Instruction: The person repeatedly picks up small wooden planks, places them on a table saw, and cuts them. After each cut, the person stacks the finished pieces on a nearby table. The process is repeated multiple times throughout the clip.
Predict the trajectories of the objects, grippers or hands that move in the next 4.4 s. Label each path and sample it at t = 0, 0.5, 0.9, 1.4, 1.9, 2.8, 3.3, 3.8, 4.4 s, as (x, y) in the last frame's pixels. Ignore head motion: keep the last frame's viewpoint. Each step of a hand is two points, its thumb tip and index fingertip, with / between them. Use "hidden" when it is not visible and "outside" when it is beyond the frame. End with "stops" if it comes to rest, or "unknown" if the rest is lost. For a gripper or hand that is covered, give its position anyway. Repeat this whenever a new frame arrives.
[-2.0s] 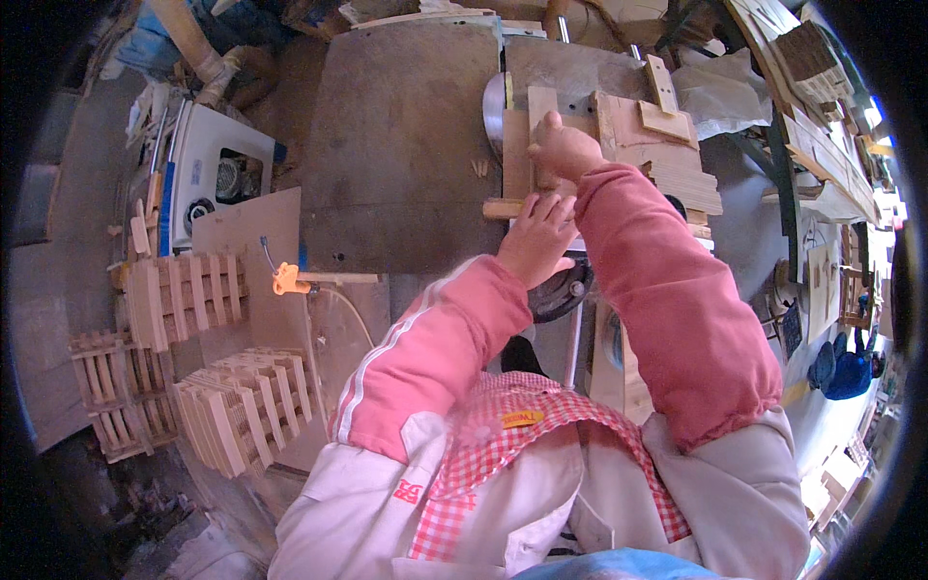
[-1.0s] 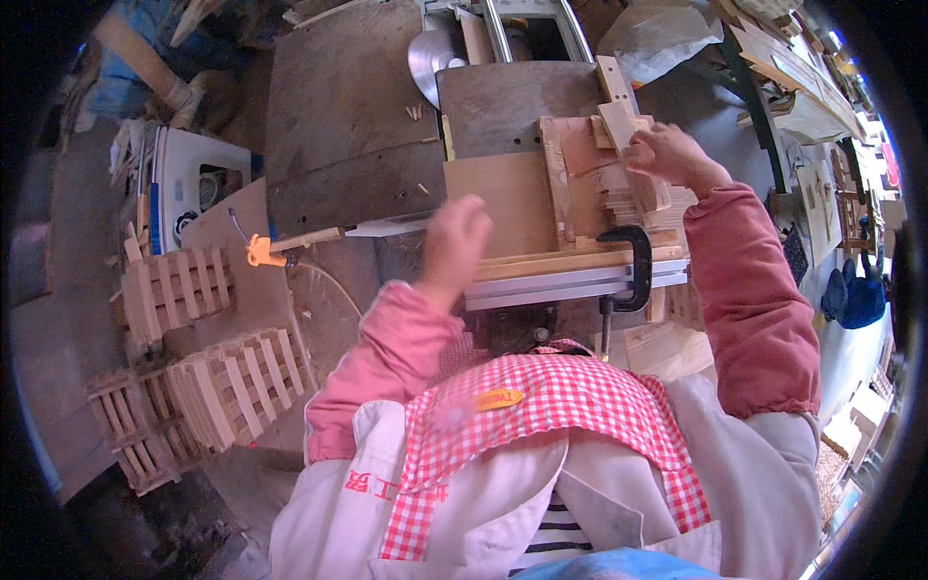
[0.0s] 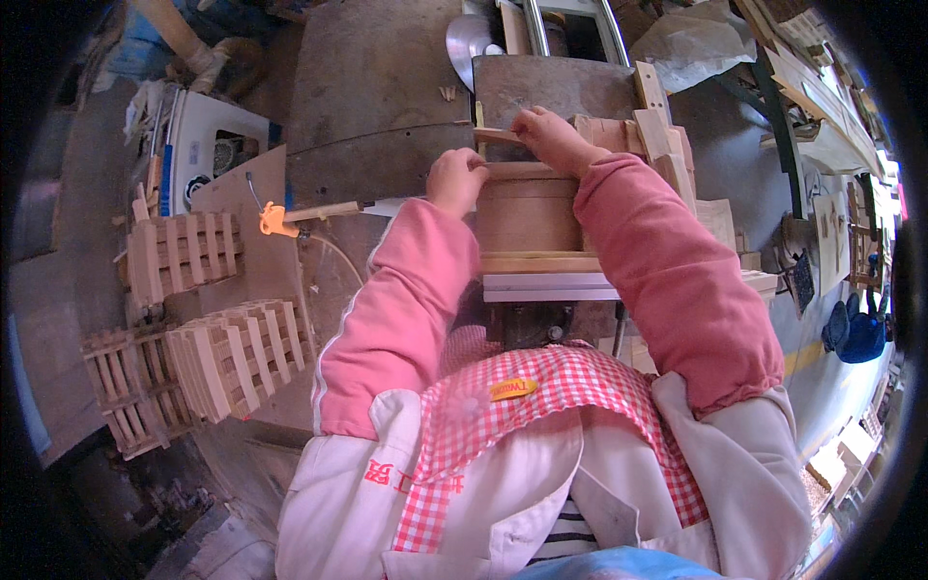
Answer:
bunch of thin wooden planks: (525, 196) (522, 191) (518, 203) (516, 208) (516, 204) (510, 203) (523, 204) (382, 289) (246, 372)
left hand: (483, 170)/(478, 162) (495, 194)/(489, 178) (474, 196)/(463, 200) (479, 210)/(473, 207) (487, 221)/(471, 222) (428, 181)/(452, 169) (497, 213)/(486, 188) (355, 333)/(347, 315) (251, 420)/(251, 408)
right hand: (517, 134)/(515, 130) (520, 153)/(514, 144) (523, 181)/(509, 161) (524, 193)/(510, 176) (520, 196)/(510, 174) (531, 216)/(519, 183) (549, 215)/(539, 195) (441, 246)/(427, 224) (222, 332)/(232, 321)

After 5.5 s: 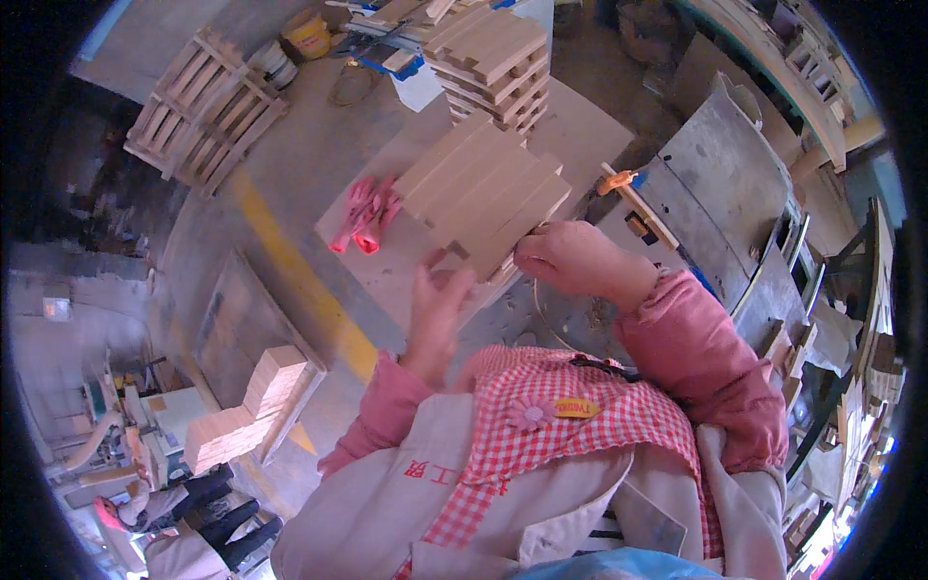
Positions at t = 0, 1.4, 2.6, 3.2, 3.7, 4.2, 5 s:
crisscross stack of wooden planks: (481, 196) (449, 228) (478, 268) (445, 254) (407, 201) (400, 176) (399, 162)
left hand: (460, 271)/(439, 252) (434, 297)/(446, 295) (414, 370)/(425, 367) (404, 357)/(413, 355) (396, 311)/(403, 310) (413, 232)/(420, 231) (416, 209)/(419, 209)
right hand: (531, 269)/(536, 265) (534, 184)/(534, 208) (531, 203)/(515, 226) (514, 205)/(507, 225) (480, 169)/(476, 191) (478, 150)/(473, 161) (493, 181)/(488, 177)

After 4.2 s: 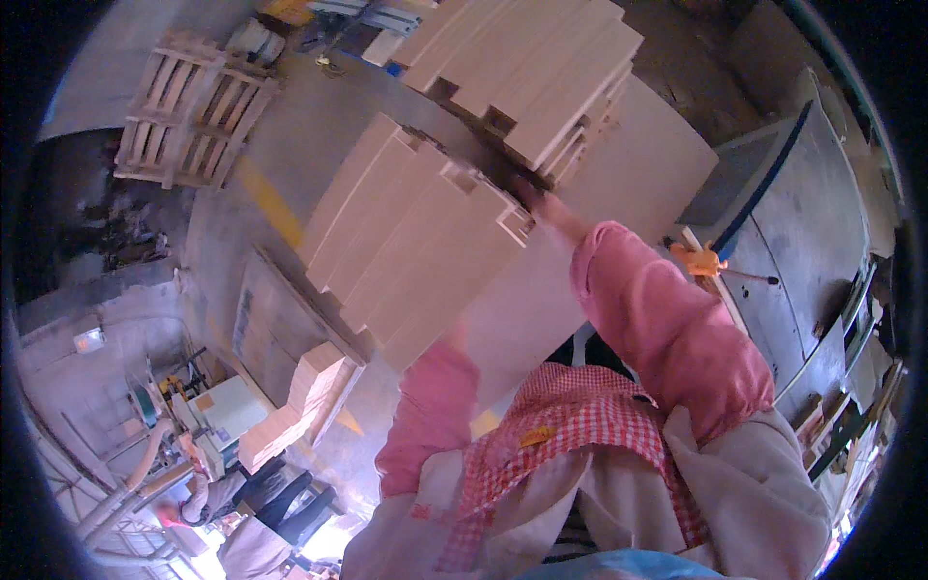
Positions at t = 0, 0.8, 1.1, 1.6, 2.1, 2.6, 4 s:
crisscross stack of wooden planks: (412, 239) (408, 225) (412, 221) (441, 200) stops
pair of pink gloves: (375, 293) (375, 293) (375, 293) (375, 293) (373, 270) (401, 302) (401, 302)
orange air blow gun: (700, 262) (700, 262) (700, 262) (700, 262) (700, 262) (700, 262) (783, 346)
left hand: (440, 274)/(448, 265) (439, 246)/(444, 239) (443, 242)/(447, 235) (426, 301)/(415, 291) (402, 259)/(389, 244) (570, 337)/(573, 315) (764, 341)/(757, 315)
right hand: (514, 178)/(508, 184) (535, 213)/(528, 202) (537, 208)/(532, 197) (594, 257)/(591, 246) (625, 346)/(622, 334) (673, 415)/(674, 402) (694, 494)/(694, 484)

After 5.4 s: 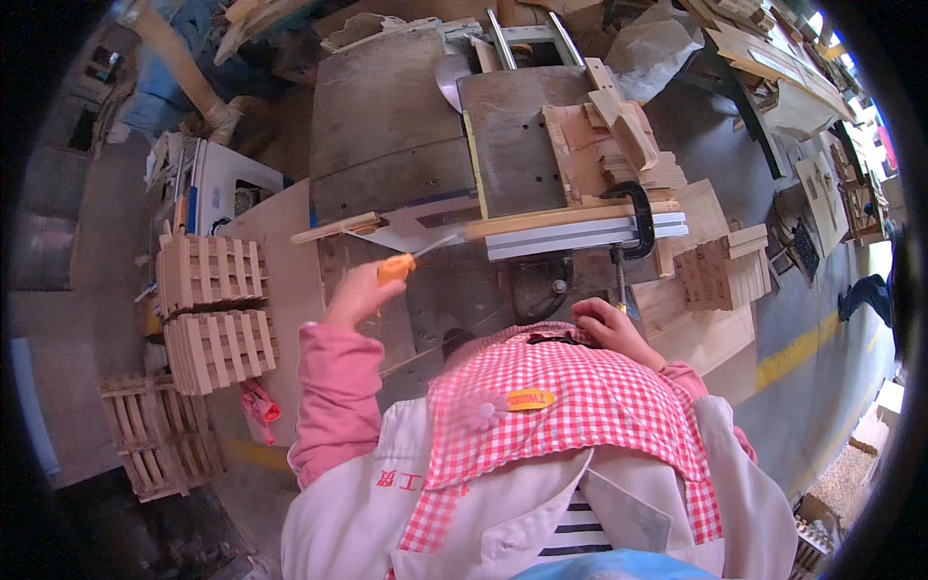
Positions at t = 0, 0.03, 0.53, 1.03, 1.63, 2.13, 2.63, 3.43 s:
orange air blow gun: (396, 268) (395, 274) (262, 243) (304, 239) stops
left hand: (391, 278)/(383, 269) (398, 291)/(390, 279) (276, 233)/(271, 227) (317, 246)/(302, 241) (502, 215)/(506, 206) (523, 222)/(519, 214) (524, 225)/(520, 216) (530, 227)/(523, 217)
right hand: (581, 320)/(575, 310) (581, 320)/(574, 310) (586, 316)/(580, 308) (571, 316)/(569, 310) (684, 274)/(676, 265) (750, 249)/(740, 260) (740, 246)/(739, 259) (745, 263)/(746, 255)

